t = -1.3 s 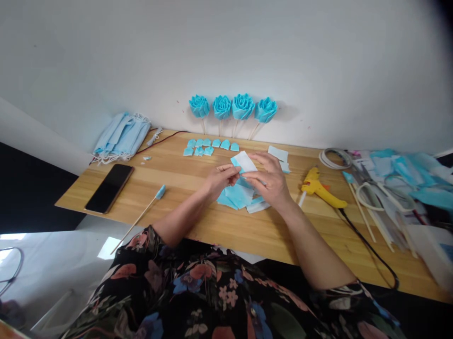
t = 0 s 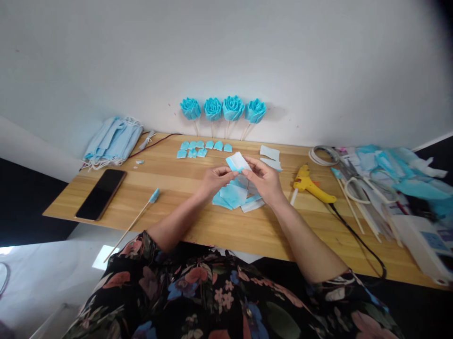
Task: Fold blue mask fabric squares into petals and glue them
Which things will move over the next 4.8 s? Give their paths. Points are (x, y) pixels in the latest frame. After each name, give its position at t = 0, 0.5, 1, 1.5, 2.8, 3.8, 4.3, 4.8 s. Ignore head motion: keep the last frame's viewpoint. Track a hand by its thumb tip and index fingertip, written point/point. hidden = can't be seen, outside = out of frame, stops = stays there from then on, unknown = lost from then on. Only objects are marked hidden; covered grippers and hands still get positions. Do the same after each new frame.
blue and white mask fabric square: (238, 163) (240, 163) (242, 167) (243, 176) (239, 176) (240, 175) stops
right hand: (242, 171)/(242, 158) (244, 170)/(240, 169) (241, 172)/(241, 173) (241, 173)/(241, 171) (242, 169)/(240, 174) (251, 162)/(243, 172) (242, 170)/(245, 177) (242, 169)/(240, 173)

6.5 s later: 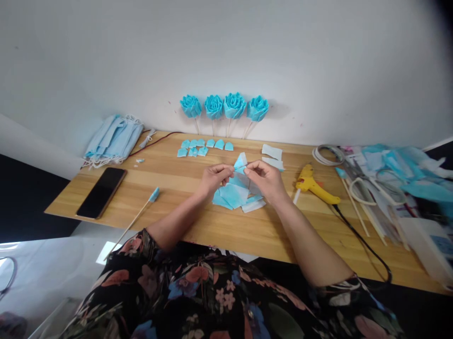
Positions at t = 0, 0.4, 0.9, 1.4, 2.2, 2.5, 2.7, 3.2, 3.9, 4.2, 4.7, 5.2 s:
blue and white mask fabric square: (241, 163) (240, 165) (239, 163) (244, 176) (240, 176) (236, 176) (236, 176) (234, 177) (242, 176) (243, 170) (242, 170) (245, 177)
left hand: (235, 168)/(233, 176) (235, 169)/(233, 175) (238, 170)/(232, 178) (243, 177)/(236, 185) (239, 171)/(237, 174) (237, 168)/(234, 172) (238, 168)/(235, 173) (238, 168)/(234, 172) (239, 170)/(235, 174) (238, 170)/(234, 175) (241, 172)/(235, 178) (243, 178)/(237, 182)
right hand: (244, 170)/(246, 172) (245, 170)/(245, 162) (243, 170)/(243, 164) (247, 167)/(243, 157) (244, 171)/(243, 168) (244, 176)/(238, 174) (244, 175)/(237, 174) (243, 174)/(236, 173) (236, 178)/(239, 182) (242, 170)/(247, 178) (244, 169)/(250, 178) (247, 166)/(250, 176)

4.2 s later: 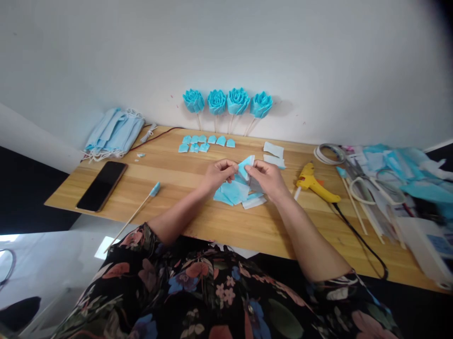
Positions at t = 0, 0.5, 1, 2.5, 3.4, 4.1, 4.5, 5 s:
blue and white mask fabric square: (245, 167) (244, 166) (247, 174) (245, 166) (242, 163) (238, 155) (237, 153) (237, 163)
yellow hot glue gun: (310, 182) (310, 182) (310, 182) (310, 182) (309, 179) (369, 148) (321, 141) (286, 166)
left hand: (240, 166)/(236, 172) (243, 168)/(237, 174) (244, 174)/(239, 178) (245, 171)/(238, 175) (240, 166)/(234, 171) (236, 157)/(228, 164) (235, 155)/(226, 162) (234, 164)/(225, 171)
right hand: (244, 167)/(249, 175) (246, 165)/(252, 175) (249, 162)/(252, 172) (243, 168)/(249, 174) (321, 192)/(317, 179) (350, 158)/(339, 155) (311, 151)/(293, 149) (292, 175)/(273, 181)

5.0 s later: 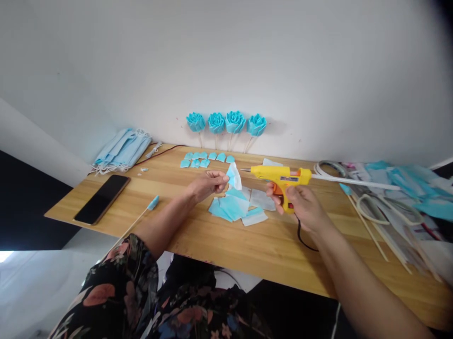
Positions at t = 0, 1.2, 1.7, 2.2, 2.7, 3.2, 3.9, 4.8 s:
yellow hot glue gun: (282, 178) (274, 180) (273, 180) (274, 180) (271, 182) (269, 183) (276, 177) (273, 179)
right hand: (288, 186)/(272, 194) (272, 187)/(267, 200) (269, 189)/(267, 200) (271, 188)/(266, 197) (268, 192)/(264, 199) (266, 192)/(270, 207) (274, 184)/(265, 192) (269, 187)/(269, 200)

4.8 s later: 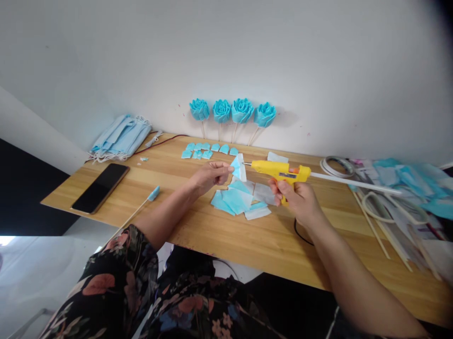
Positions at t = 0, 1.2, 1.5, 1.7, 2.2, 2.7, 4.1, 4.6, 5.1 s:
blue and white mask fabric square: (239, 168) (235, 163) (236, 163) (236, 163) (235, 161) (235, 161) (233, 159) (228, 151) (236, 159)
yellow hot glue gun: (282, 173) (280, 175) (280, 176) (280, 175) (286, 173) (281, 177) (277, 179) (312, 160) (336, 191)
left hand: (237, 167)/(225, 175) (235, 163)/(220, 172) (234, 163)/(220, 172) (234, 163)/(220, 172) (233, 162)/(221, 170) (233, 163)/(220, 171) (232, 162)/(220, 169) (227, 154)/(213, 163) (233, 162)/(219, 171)
right hand: (276, 181)/(274, 194) (274, 184)/(273, 194) (274, 184)/(273, 195) (274, 183)/(275, 196) (276, 181)/(275, 190) (274, 187)/(272, 196) (270, 188)/(269, 195) (313, 164)/(291, 171) (325, 197)/(330, 193)

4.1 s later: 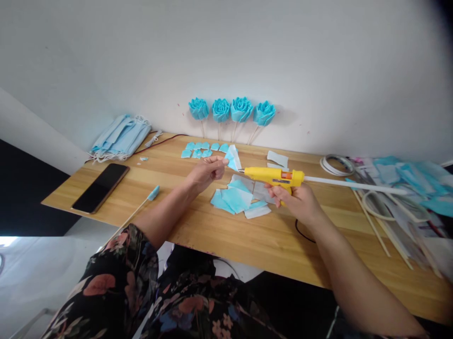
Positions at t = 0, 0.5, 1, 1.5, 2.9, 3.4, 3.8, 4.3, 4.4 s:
blue and white mask fabric square: (233, 158) (228, 150) (236, 158) (242, 166) (245, 165) (244, 168) (240, 165) (236, 165) (236, 165)
yellow hot glue gun: (277, 178) (312, 158) (336, 189) (326, 201) stops
left hand: (231, 160)/(220, 168) (226, 153)/(213, 162) (233, 161)/(218, 170) (238, 167)/(225, 176) (245, 171)/(236, 178) (246, 174)/(237, 181) (244, 170)/(233, 179) (240, 168)/(234, 174) (239, 168)/(233, 174)
right hand: (270, 186)/(269, 193) (313, 162)/(291, 169) (326, 196)/(331, 192) (316, 186)/(309, 170) (242, 170)/(243, 171) (243, 169)/(243, 168) (247, 166)/(249, 171) (245, 168)/(245, 170) (245, 168)/(246, 168)

